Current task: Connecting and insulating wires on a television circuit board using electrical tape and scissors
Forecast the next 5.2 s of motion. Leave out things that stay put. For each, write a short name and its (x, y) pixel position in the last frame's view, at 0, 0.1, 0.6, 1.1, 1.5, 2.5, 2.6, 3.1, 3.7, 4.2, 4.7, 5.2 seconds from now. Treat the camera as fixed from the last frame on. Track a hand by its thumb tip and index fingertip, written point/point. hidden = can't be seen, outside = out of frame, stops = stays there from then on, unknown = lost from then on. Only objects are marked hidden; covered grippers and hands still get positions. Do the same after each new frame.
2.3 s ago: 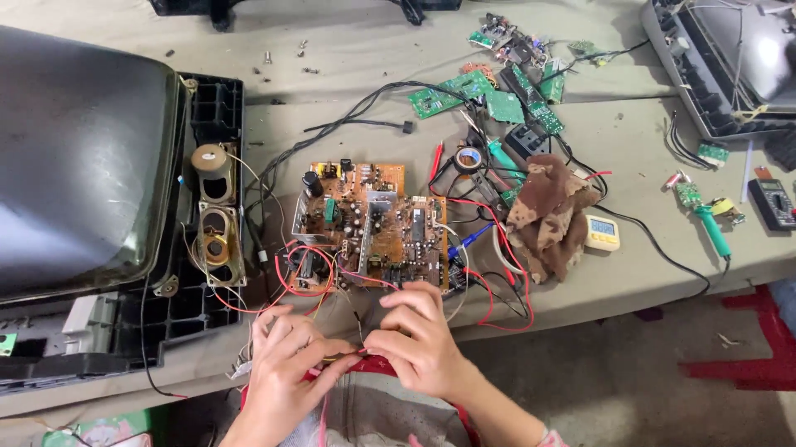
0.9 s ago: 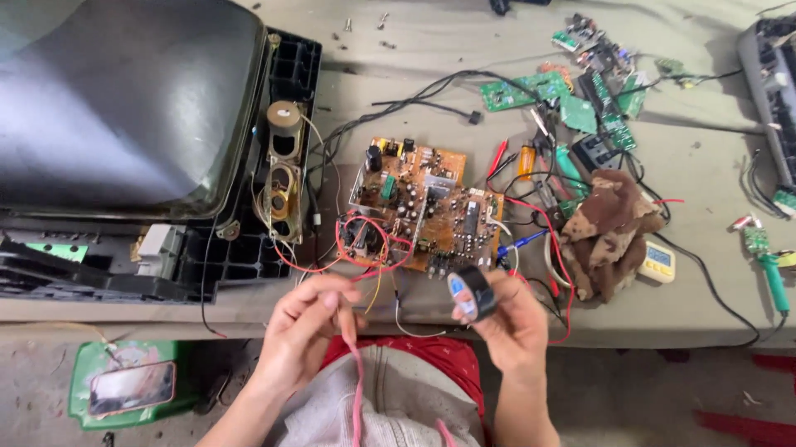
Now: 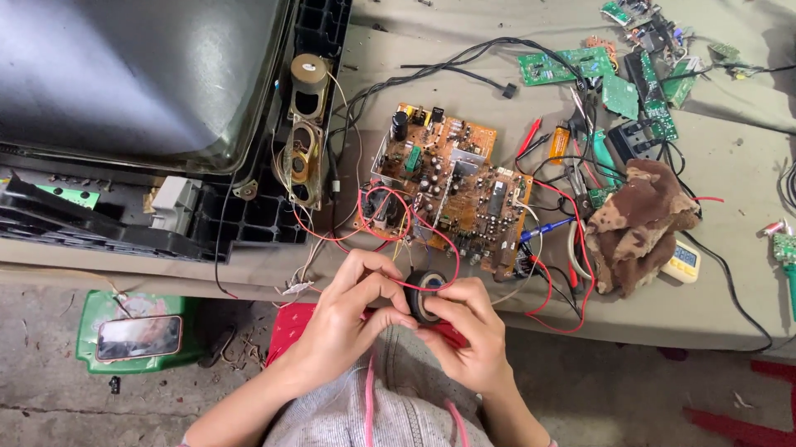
roll of black electrical tape: (425, 296) (426, 292) (432, 292) (428, 287) (446, 283) (502, 302) (512, 309) (514, 325) (489, 313) (493, 312) (469, 286) (470, 289)
brown camouflage cloth: (638, 223) (638, 223) (638, 223) (638, 223) (638, 223) (638, 223) (638, 223) (638, 223) (638, 223) (638, 223) (638, 223) (673, 214)
spliced red and yellow wire: (445, 283) (446, 282) (436, 272) (436, 288) (441, 295) (452, 289) (459, 290) (452, 285) (451, 279) (462, 278) (450, 254) (448, 262)
left hand: (412, 314)/(405, 307) (411, 307)/(403, 303) (411, 303)/(407, 264) (403, 289)/(403, 290) (410, 299)/(410, 299) (409, 332)/(417, 335) (420, 337)/(419, 306) (405, 313)/(420, 341) (433, 325)/(421, 329) (444, 333)/(427, 332) (414, 303)/(407, 305) (419, 300)/(416, 308)
right hand: (419, 327)/(427, 303) (421, 322)/(427, 309) (419, 314)/(428, 306) (409, 313)/(416, 309) (427, 304)/(430, 310) (459, 315)/(462, 301) (462, 319)/(467, 316) (460, 327)/(457, 324) (441, 318)/(445, 319) (444, 321)/(451, 317) (494, 290)/(482, 279) (691, 209)/(724, 202)

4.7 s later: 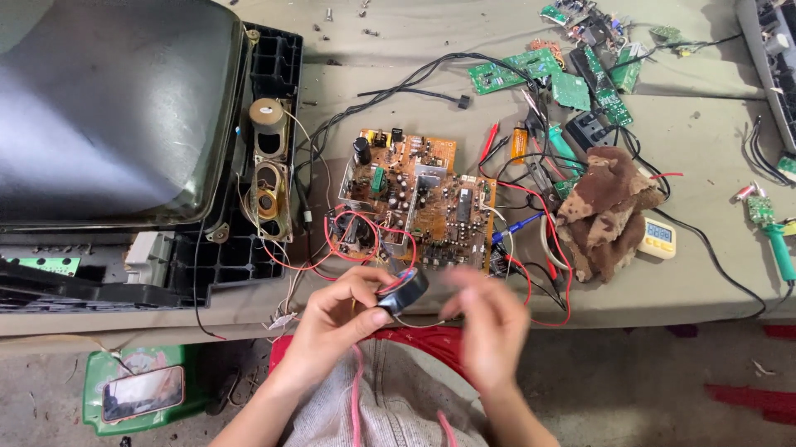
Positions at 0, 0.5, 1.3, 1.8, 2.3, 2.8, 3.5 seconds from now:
roll of black electrical tape: (402, 291) (409, 295) (411, 295) (407, 299) (408, 295) (401, 288) (384, 276)
brown camouflage cloth: (606, 211) (635, 193) (655, 189) (655, 189) (673, 188) (664, 214) (664, 214)
large metal scissors: (547, 226) (547, 226) (553, 221) (573, 221) (644, 198) (672, 163) (461, 372)
spliced red and yellow wire: (412, 263) (413, 271) (414, 268) (410, 270) (411, 267) (405, 259) (394, 246)
left hand: (383, 315)/(377, 318) (389, 311)/(388, 320) (391, 312)/(388, 318) (386, 317)/(383, 325) (385, 312)/(386, 324) (379, 307)/(378, 318) (369, 300)/(371, 304)
right hand: (464, 292)/(452, 283) (651, 186)/(679, 175) (562, 234)/(567, 212) (571, 250)/(587, 236) (612, 214)/(650, 184) (636, 155)/(644, 151) (490, 377)/(465, 395)

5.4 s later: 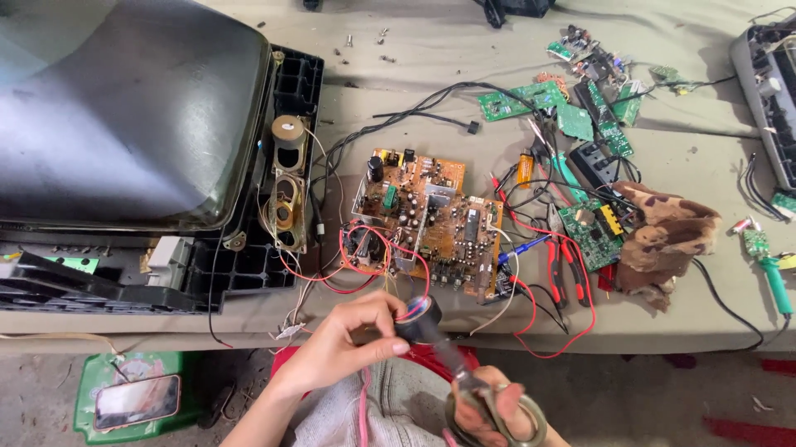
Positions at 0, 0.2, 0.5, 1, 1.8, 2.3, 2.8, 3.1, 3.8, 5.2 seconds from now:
roll of black electrical tape: (419, 319) (372, 296) (385, 287) (416, 301) (531, 218) stops
large metal scissors: (475, 391) (632, 320) (556, 229) (554, 210) stops
spliced red and yellow wire: (427, 283) (383, 268) (384, 264) (421, 265) (401, 287) (400, 294) (409, 302) (412, 282) (403, 303) (438, 317)
cut piece of black tape: hidden hidden hidden hidden hidden (379, 333) (476, 340) (432, 363) (414, 356) (414, 337)
left hand: (403, 347)/(383, 349) (364, 328)/(348, 334) (368, 327)/(361, 330) (419, 352)/(409, 347) (382, 325)/(379, 330) (395, 370)/(376, 324) (387, 382)/(389, 337) (366, 318)/(400, 297) (355, 360)/(404, 296) (406, 338)/(411, 327)
right hand: (510, 372)/(502, 401) (631, 318)/(593, 351) (554, 243)/(570, 245) (434, 309)/(427, 300) (487, 277)/(484, 269) (411, 350)/(378, 346) (468, 344)/(473, 346) (435, 356)/(425, 361) (413, 356)/(426, 306) (422, 330)/(424, 332)

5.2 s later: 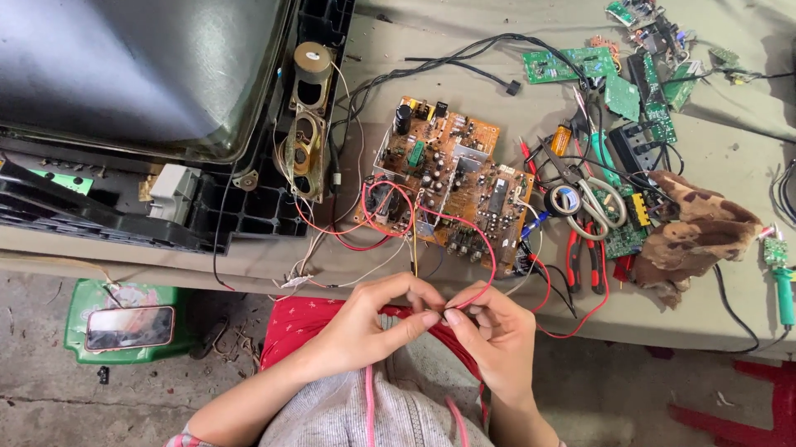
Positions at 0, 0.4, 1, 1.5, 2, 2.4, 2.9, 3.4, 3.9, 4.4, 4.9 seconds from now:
spliced red and yellow wire: (470, 299) (471, 303) (472, 303) (465, 303) (467, 300) (472, 300) (471, 298) (466, 296) (459, 299) stops
cut piece of black tape: (442, 317) (441, 318) (439, 318) (432, 322) (434, 319) (441, 317) (443, 309) (436, 302) (427, 305) (422, 305) (418, 304)
left hand: (435, 318)/(440, 306) (439, 318)/(437, 314) (426, 314)/(427, 316) (431, 310)/(420, 319) (418, 303)/(424, 281) (435, 313)/(423, 298) (434, 303)/(425, 284) (426, 307)/(405, 313) (413, 282)/(420, 257) (418, 322)/(435, 264) (416, 319)/(427, 268)
right hand: (449, 309)/(451, 312) (446, 314)/(452, 312) (458, 311)/(452, 313) (445, 312)/(441, 313) (448, 308)/(445, 308) (452, 307)/(448, 307) (451, 307)/(446, 308) (444, 304)/(439, 307) (447, 308)/(439, 302) (443, 312)/(433, 307) (442, 312)/(434, 308)

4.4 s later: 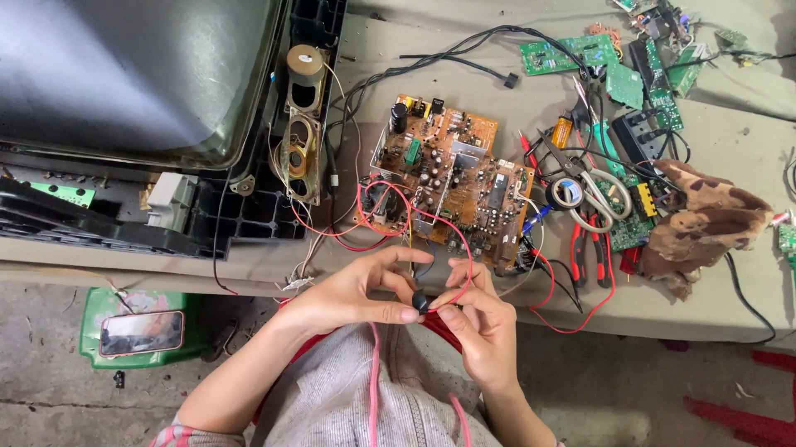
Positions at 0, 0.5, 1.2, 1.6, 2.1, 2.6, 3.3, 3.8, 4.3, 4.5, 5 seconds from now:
spliced red and yellow wire: (453, 298) (455, 298) (451, 298) (449, 299) (452, 299) (457, 306) (463, 306) (446, 310) (444, 314) (447, 312) (448, 302)
cut piece of black tape: (420, 302) (416, 300) (411, 297) (410, 302) (412, 305) (416, 317) (422, 328) (405, 333) (404, 335) (407, 332) (414, 306)
left hand: (416, 319)/(433, 260) (414, 316)/(425, 264) (416, 308)/(417, 264) (414, 315)/(411, 269) (416, 320)/(418, 259) (414, 325)/(392, 291) (402, 341)/(401, 339) (407, 314)/(420, 283) (405, 326)/(415, 286) (410, 329)/(402, 283) (399, 317)/(394, 313)
right hand: (441, 308)/(432, 304) (440, 309)/(433, 305) (437, 306)/(430, 303) (434, 310)/(430, 310) (434, 311)/(434, 310) (431, 320)/(432, 315) (434, 311)/(455, 325) (422, 324)/(421, 320) (417, 326)/(418, 318) (415, 324)/(428, 327) (418, 306)/(439, 321)

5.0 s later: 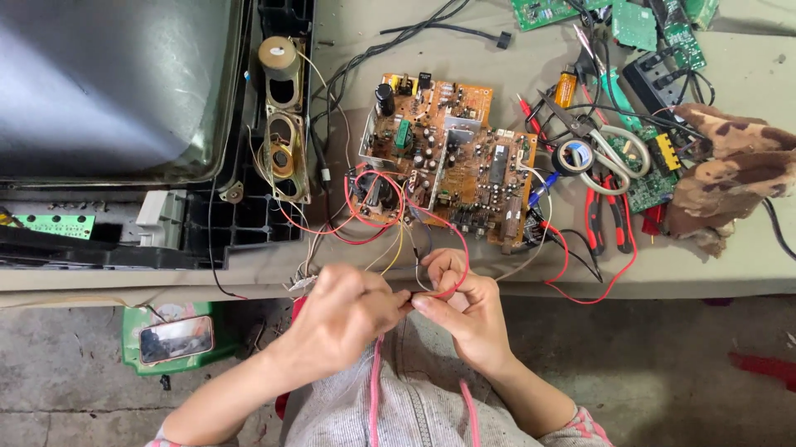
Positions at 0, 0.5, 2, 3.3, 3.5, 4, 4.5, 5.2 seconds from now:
spliced red and yellow wire: (446, 292) (457, 287) (451, 286) (439, 299) (439, 305) (444, 308) (443, 304) (445, 298)
cut piece of black tape: (412, 299) (420, 302) (415, 297) (407, 313) (408, 321) (401, 321) (406, 325) (407, 315)
left hand: (397, 313)/(390, 310) (401, 310)/(408, 279) (411, 301)/(389, 229) (400, 323)/(388, 319) (400, 325)/(377, 322) (398, 336)/(369, 270) (399, 330)/(385, 337) (368, 302)/(394, 281)
right hand: (416, 299)/(441, 312) (433, 293)/(455, 306) (423, 296)/(427, 294) (414, 317)/(412, 300) (413, 321)/(412, 315) (412, 320)/(415, 315) (415, 314)/(431, 327) (416, 315)/(426, 312)

